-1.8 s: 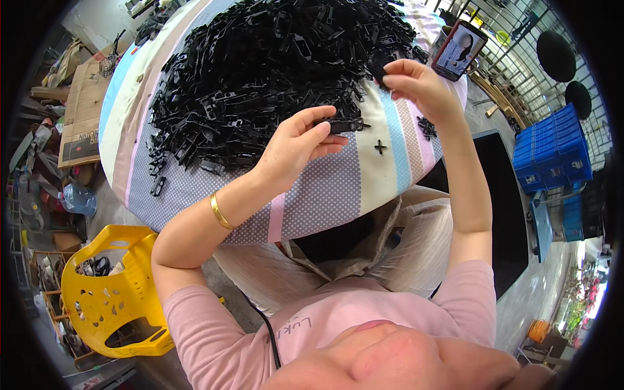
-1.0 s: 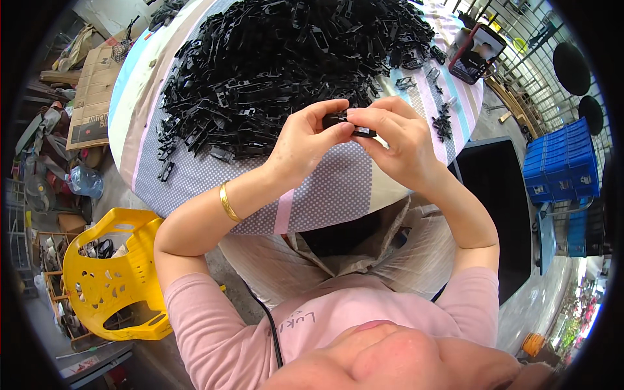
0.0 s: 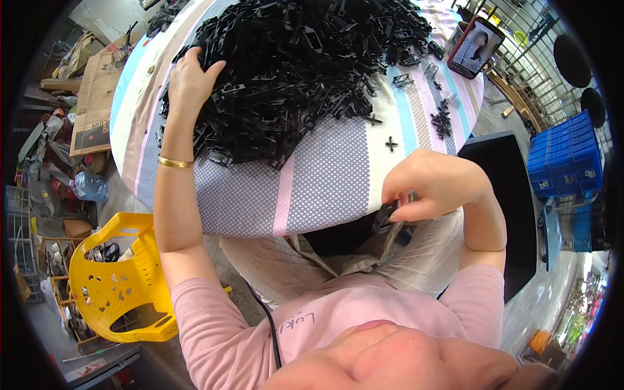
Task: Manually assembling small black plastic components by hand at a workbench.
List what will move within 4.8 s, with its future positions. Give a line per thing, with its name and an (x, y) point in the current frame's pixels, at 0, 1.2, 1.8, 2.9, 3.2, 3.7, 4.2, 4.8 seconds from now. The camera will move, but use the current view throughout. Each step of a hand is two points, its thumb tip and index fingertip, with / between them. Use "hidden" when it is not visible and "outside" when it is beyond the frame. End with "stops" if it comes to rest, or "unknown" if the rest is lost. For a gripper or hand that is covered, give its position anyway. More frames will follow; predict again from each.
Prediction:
left hand: (218, 61)/(197, 48) (335, 102)/(346, 104) (345, 117)/(349, 100) (335, 111)/(353, 104) (346, 116)/(352, 97) (355, 126)/(362, 96) (233, 43)/(226, 30) (354, 159)/(371, 158)
right hand: (398, 220)/(391, 205) (370, 126)/(366, 106) (365, 123)/(358, 109) (359, 129)/(357, 103) (360, 133)/(355, 102) (380, 128)/(370, 113) (392, 210)/(390, 197) (379, 80)/(382, 70)

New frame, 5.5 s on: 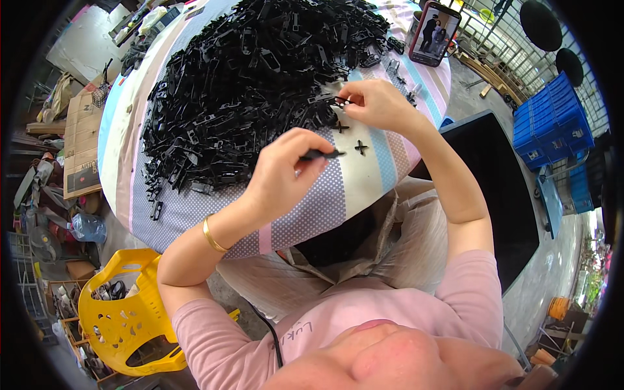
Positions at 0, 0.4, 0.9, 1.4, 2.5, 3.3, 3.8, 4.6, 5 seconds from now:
black plastic clip body: (320, 154) (313, 149) (300, 135) (304, 134) (308, 133) (334, 154) (317, 128) (314, 139) (303, 135)
small black plastic insert: (342, 101) (343, 95) (320, 134) (321, 126) (311, 131) hidden hidden hidden hidden
black plastic clip frame: hidden hidden hidden hidden hidden hidden (332, 114) (317, 138) (306, 134)
left hand: (320, 163)/(328, 147) (311, 161)/(314, 140) (306, 142)/(303, 125) (306, 141)/(296, 127) (297, 128)/(311, 117) (324, 150)/(332, 132) (299, 126)/(314, 115) (306, 135)/(315, 122) (312, 137)/(314, 118)
right hand: (352, 111)/(345, 100) (346, 106)/(335, 90) (328, 144)/(323, 125) (331, 135)/(328, 121) (326, 141)/(319, 130) (323, 50)/(329, 39) (340, 114)/(330, 109) (329, 136)/(324, 130) (320, 136)/(314, 123)

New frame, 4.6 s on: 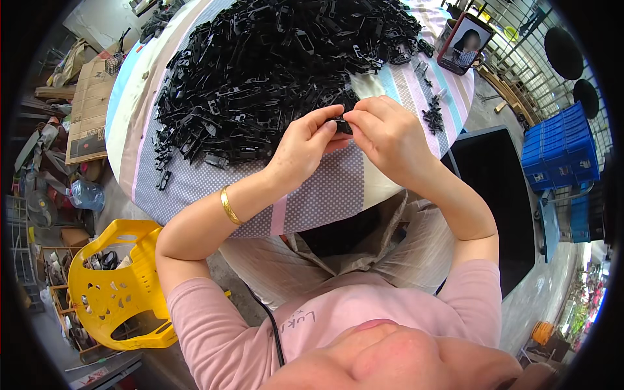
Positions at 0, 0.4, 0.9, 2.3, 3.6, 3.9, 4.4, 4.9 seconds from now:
black plastic clip body: (340, 126) (330, 120) (359, 134) hidden hidden hidden hidden hidden
black plastic clip frame: (343, 125) (333, 119) (361, 135) hidden hidden hidden hidden hidden
black plastic clip body: hidden hidden hidden (344, 99) (343, 147) (338, 124) (338, 121) (343, 121)
small black plastic insert: hidden hidden hidden hidden (405, 98) (370, 110) (353, 117) hidden
left hand: (332, 120)/(342, 110) (339, 123)/(342, 105) (350, 136)/(356, 107) (339, 100)/(337, 93) (342, 159)/(344, 142) (338, 137)/(339, 117) (332, 132)/(334, 104) (339, 125)/(344, 100)
right hand: (357, 124)/(354, 117) (348, 123)/(344, 109) (377, 108)/(361, 108) (341, 105)/(338, 62) (400, 105)/(393, 93) (379, 118)/(374, 96) (361, 120)/(365, 103) (361, 107)/(371, 87)

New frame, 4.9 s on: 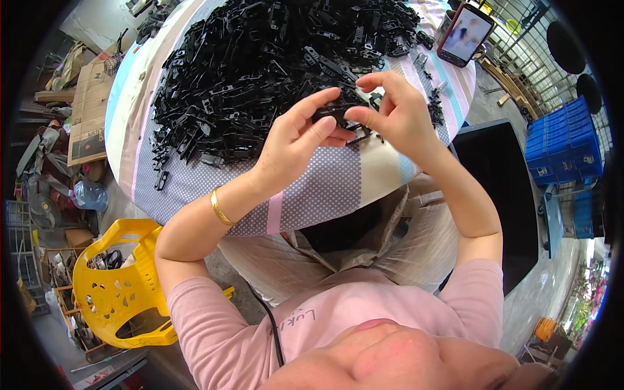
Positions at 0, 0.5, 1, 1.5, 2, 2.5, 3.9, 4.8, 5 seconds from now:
black plastic clip body: (338, 116) (344, 117) (346, 127) (339, 122) (380, 202) hidden hidden hidden hidden
black plastic clip frame: hidden hidden (352, 128) (342, 123) (380, 202) hidden hidden hidden hidden
black plastic clip body: hidden hidden hidden hidden hidden hidden (327, 118) (315, 98) (326, 105)
black plastic clip frame: (358, 136) (358, 136) (358, 136) (358, 136) (358, 136) (358, 136) (358, 136) (355, 137) (365, 124)
left hand: (333, 121)/(339, 95) (321, 110)/(338, 101) (331, 122)/(341, 109) (338, 132)/(338, 95) (296, 70)/(303, 59) (289, 59)/(294, 48) (326, 125)/(331, 108) (295, 95)/(309, 82) (299, 99)/(316, 88)
right hand: (357, 102)/(366, 80) (378, 112)/(373, 89) (366, 137)/(350, 116) (354, 135)/(346, 116) (393, 206)/(383, 192) (370, 99)/(370, 86) (365, 114)/(350, 111) (369, 149)/(358, 122) (375, 140)/(357, 111)

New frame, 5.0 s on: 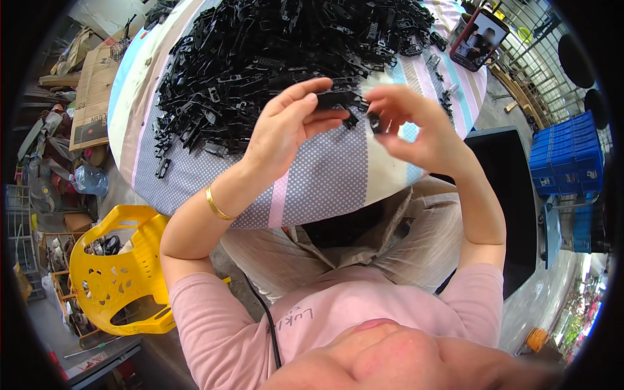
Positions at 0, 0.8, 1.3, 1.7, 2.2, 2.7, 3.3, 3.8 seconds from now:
black plastic clip body: (336, 99) (340, 114) (377, 178) hidden hidden hidden hidden hidden
black plastic clip frame: (375, 122) (345, 115) (377, 178) hidden hidden hidden hidden hidden
black plastic clip body: hidden hidden hidden hidden (351, 118) (355, 125) (354, 129) (346, 96)
black plastic clip frame: (393, 94) (393, 94) (393, 94) (393, 94) (385, 92) (365, 97) (373, 108) (358, 96)
left hand: (309, 92)/(327, 81) (339, 114)/(340, 88) (309, 57)/(309, 38) (276, 46)/(274, 43) (338, 104)/(345, 109) (349, 111)/(349, 107) (342, 103)/(348, 105) (321, 85)/(333, 81)
right hand: (384, 139)/(369, 108) (361, 133)/(353, 103) (401, 180)/(391, 166) (391, 83)/(387, 76) (391, 90)/(387, 79) (367, 104)/(364, 86) (387, 121)/(390, 118) (369, 102)/(373, 103)

